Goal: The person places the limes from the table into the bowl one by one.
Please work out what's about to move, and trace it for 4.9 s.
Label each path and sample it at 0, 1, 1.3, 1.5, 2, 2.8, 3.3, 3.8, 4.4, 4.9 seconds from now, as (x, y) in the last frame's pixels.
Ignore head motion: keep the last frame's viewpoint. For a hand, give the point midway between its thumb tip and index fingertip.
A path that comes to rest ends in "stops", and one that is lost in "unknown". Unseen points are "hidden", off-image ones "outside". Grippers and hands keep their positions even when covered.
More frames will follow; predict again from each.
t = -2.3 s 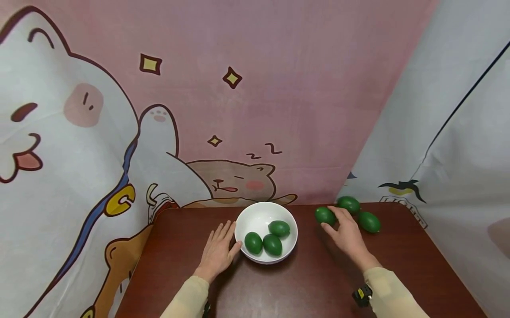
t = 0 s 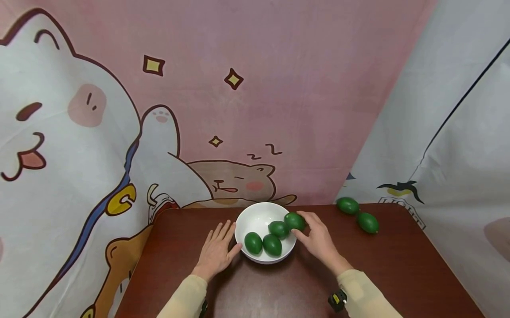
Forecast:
green lime: (294, 222) (286, 219) (285, 218) (283, 218) (278, 218) (271, 218) (268, 218) (267, 220) (263, 222) (260, 222)
right hand: (300, 222) (292, 219) (290, 219) (289, 218) (284, 217) (275, 217) (272, 218) (270, 220) (267, 222) (265, 222)

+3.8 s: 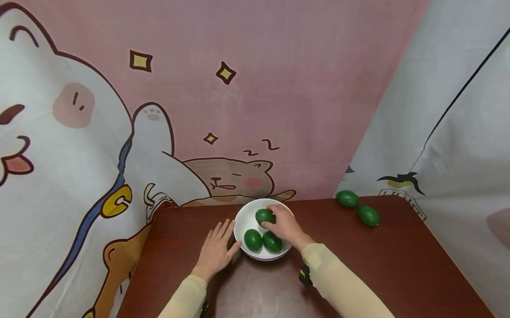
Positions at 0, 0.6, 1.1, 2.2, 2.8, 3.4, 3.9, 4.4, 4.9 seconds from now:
green lime: (265, 217) (262, 219) (259, 220) stops
right hand: (269, 217) (266, 219) (264, 220) (262, 220) (262, 221) (265, 220) (270, 215) (280, 215) (293, 215)

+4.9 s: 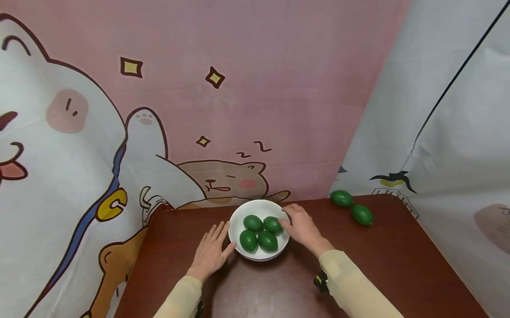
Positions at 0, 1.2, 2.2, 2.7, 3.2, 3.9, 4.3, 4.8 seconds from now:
right hand: (286, 215) (315, 211) (340, 213) (350, 217) (366, 219) (372, 216) stops

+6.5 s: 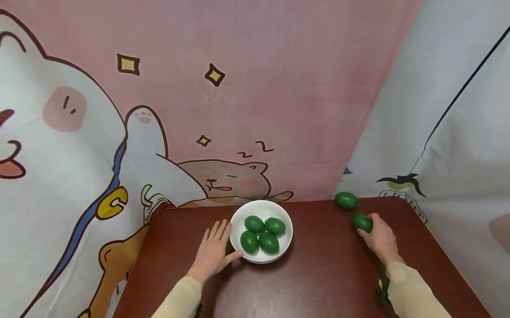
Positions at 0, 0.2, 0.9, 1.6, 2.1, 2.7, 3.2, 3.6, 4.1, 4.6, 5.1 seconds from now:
green lime: (363, 223) (362, 225) (355, 233) (343, 233) (337, 231) (325, 228) (317, 227) (313, 226) (305, 225) (297, 225) (289, 229)
right hand: (371, 226) (370, 227) (363, 234) (352, 234) (345, 232) (333, 229) (325, 228) (321, 227) (313, 227) (304, 227) (296, 229)

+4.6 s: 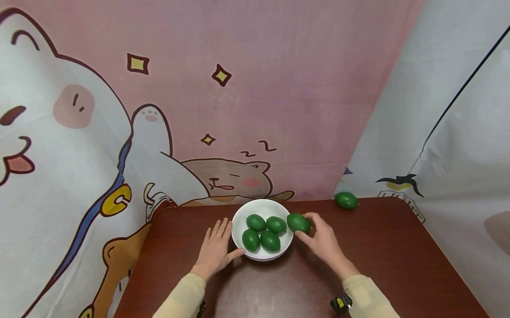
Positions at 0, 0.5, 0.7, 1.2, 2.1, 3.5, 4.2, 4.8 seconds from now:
green lime: (299, 223) (291, 227) (288, 228) (282, 232) (273, 239) (266, 247) stops
right hand: (306, 225) (298, 227) (295, 229) (288, 232) (280, 239) (270, 245) (268, 246) (277, 241)

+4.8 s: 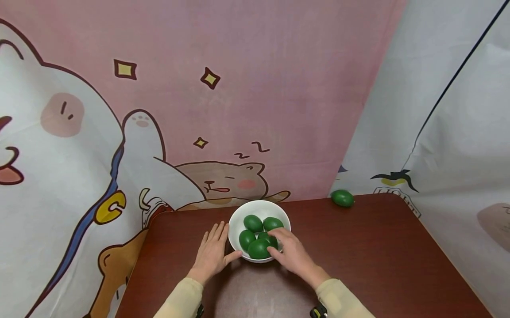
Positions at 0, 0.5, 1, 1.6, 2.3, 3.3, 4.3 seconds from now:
right hand: (273, 242) (286, 235) (297, 232) (310, 228) (322, 221) (338, 205) (348, 196)

